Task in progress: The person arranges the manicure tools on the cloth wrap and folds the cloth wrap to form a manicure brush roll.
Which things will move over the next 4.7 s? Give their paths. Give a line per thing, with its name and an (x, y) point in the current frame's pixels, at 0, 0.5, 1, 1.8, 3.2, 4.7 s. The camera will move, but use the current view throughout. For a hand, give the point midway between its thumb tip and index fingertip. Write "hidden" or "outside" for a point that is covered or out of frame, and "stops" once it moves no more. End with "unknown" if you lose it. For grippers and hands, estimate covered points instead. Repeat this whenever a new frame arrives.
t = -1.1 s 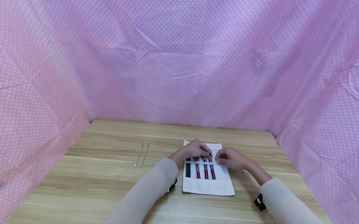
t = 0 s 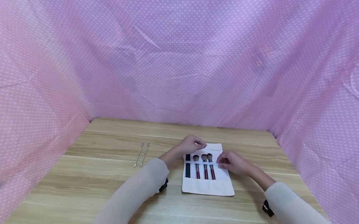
metal cuticle pusher: (139, 155) (139, 155) (139, 155) (138, 156) (153, 145) (206, 142)
left hand: (204, 147) (184, 143) (160, 140) (140, 147) (154, 138) (204, 133)

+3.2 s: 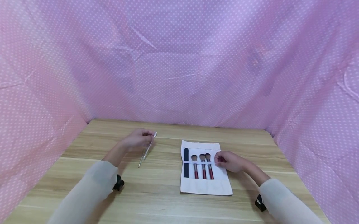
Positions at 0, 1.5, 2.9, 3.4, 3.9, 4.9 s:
metal cuticle pusher: (150, 145) (203, 141) (212, 151) (213, 154) (213, 157) (215, 167)
left hand: (152, 138) (202, 133) (211, 143) (212, 144) (212, 146) (213, 156)

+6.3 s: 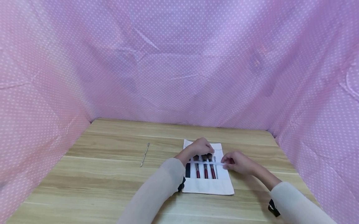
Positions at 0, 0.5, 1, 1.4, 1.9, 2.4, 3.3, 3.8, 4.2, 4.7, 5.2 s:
metal cuticle pusher: (145, 155) (145, 155) (145, 155) (145, 155) (145, 154) (147, 153) (163, 151) (183, 147) (198, 142) (213, 145) (218, 148)
left hand: (213, 154) (199, 143) (175, 141) (158, 140) (146, 148) (148, 148) (166, 145) (185, 140) (198, 136) (213, 138) (217, 142)

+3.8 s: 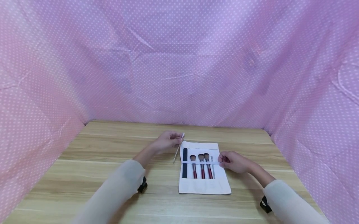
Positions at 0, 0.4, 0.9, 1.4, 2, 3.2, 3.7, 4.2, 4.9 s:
metal cuticle pusher: (179, 147) (194, 142) (209, 145) (214, 148) (213, 148) (216, 157) (218, 163) (218, 167) (219, 168)
left hand: (181, 140) (194, 136) (209, 138) (213, 141) (212, 142) (215, 148) (216, 153) (216, 156) (215, 150)

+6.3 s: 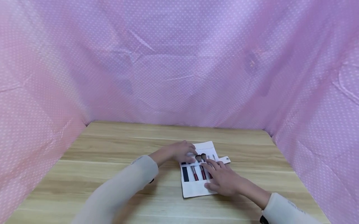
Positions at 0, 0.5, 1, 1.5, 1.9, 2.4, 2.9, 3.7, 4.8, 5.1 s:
white cloth wrap: (201, 169) (199, 167) (199, 168) (197, 165) (195, 164) (195, 164) (195, 164) (195, 157) stops
red-handled brush: (205, 159) (202, 162) (199, 160) (197, 158) (196, 156) (196, 156) (196, 156) (196, 156) hidden hidden
metal cuticle pusher: (209, 157) (200, 156) (200, 156) (199, 155) (196, 153) stops
metal cuticle pusher: (214, 157) (203, 152) (206, 156) (202, 151) (196, 148) stops
left hand: (196, 159) (185, 164) (188, 168) (185, 173) (185, 174) (183, 179) (179, 179) (173, 164) (172, 157) (178, 158)
right hand: (202, 175) (206, 171) (194, 180) (200, 179) (203, 174) (203, 176) (204, 177) (214, 168) (213, 158) (210, 160)

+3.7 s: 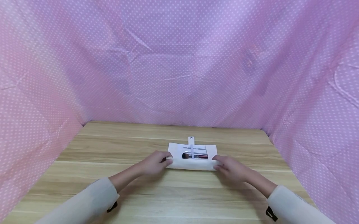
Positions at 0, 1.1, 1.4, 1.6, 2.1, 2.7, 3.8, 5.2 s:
white cloth wrap: (193, 157) (193, 156) (192, 156) (193, 156) (192, 155) (192, 149) stops
left hand: (171, 164) (170, 157) (176, 158) (179, 165) (179, 162) (176, 145) stops
right hand: (212, 168) (211, 158) (208, 160) (206, 163) (207, 161) (208, 147) (206, 145) (190, 140)

